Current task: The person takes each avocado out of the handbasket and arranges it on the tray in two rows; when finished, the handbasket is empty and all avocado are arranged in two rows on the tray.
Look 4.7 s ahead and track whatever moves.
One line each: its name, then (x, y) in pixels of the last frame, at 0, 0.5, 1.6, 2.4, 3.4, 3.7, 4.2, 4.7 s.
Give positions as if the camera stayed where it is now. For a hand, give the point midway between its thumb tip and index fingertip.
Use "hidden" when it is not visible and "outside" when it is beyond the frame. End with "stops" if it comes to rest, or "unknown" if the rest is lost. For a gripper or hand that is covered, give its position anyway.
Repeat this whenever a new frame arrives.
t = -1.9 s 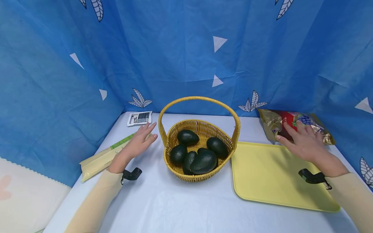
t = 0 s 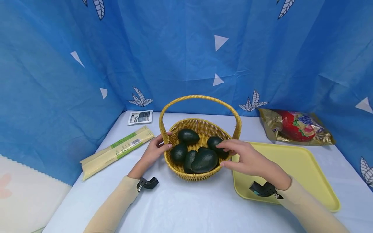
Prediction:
dark green avocado: (205, 162) (204, 163) (209, 160) (224, 155) (252, 153) (250, 150) (244, 149) (242, 148)
right hand: (219, 158) (206, 172) (206, 167) (222, 156) (252, 152) (250, 147) (244, 144) (242, 142)

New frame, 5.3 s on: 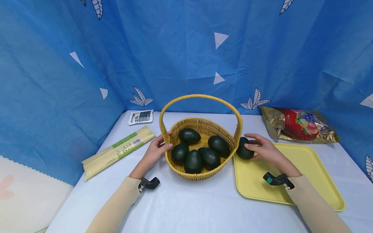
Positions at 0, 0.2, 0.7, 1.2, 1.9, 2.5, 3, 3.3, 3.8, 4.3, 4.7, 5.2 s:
right hand: (246, 140) (247, 140) (244, 141) (247, 140) (246, 140) (252, 137) (259, 133) (253, 138) (241, 144) (215, 146) (206, 150) (204, 161)

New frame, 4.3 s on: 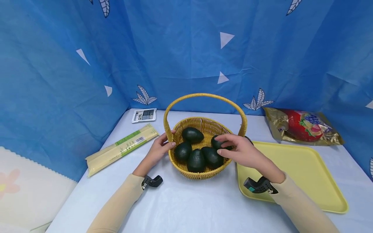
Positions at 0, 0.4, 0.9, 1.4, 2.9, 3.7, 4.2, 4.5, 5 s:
dark green avocado: (212, 157) (212, 157) (213, 159) (212, 160) (211, 151) (224, 151) (251, 157) (266, 152) (274, 149)
right hand: (218, 146) (209, 149) (207, 160) (206, 161) (206, 152) (223, 149) (252, 155) (266, 148) (274, 144)

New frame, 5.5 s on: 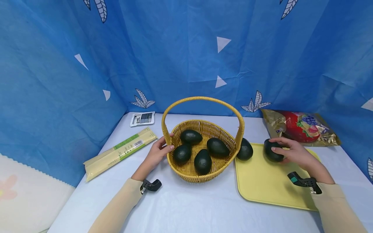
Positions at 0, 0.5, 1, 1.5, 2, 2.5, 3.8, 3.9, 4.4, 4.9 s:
dark green avocado: (274, 150) (273, 150) (269, 150) (273, 150) (270, 150) (263, 148) (273, 151) stops
right hand: (273, 145) (272, 145) (270, 145) (273, 144) (271, 144) (268, 144) (272, 143) (272, 143) (277, 141) (282, 137)

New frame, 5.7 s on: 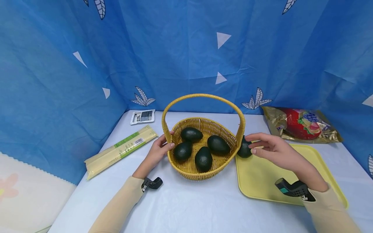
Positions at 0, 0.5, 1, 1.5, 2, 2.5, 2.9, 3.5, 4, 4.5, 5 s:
dark green avocado: (203, 159) (203, 159) (203, 159) (203, 160) (204, 161) (204, 162) (204, 161) (216, 151) (237, 159) (267, 158) (296, 151)
right hand: (250, 145) (225, 151) (204, 155) (197, 158) (195, 161) (196, 163) (197, 160) (214, 149) (236, 155) (269, 152) (298, 144)

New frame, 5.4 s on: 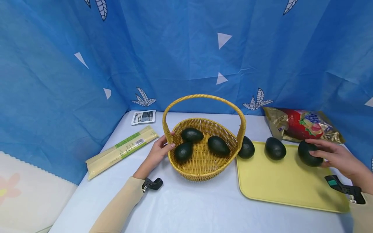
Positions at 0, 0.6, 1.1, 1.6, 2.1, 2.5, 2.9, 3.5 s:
dark green avocado: (305, 153) (314, 153) (314, 152) (310, 152) (310, 152) (314, 152) stops

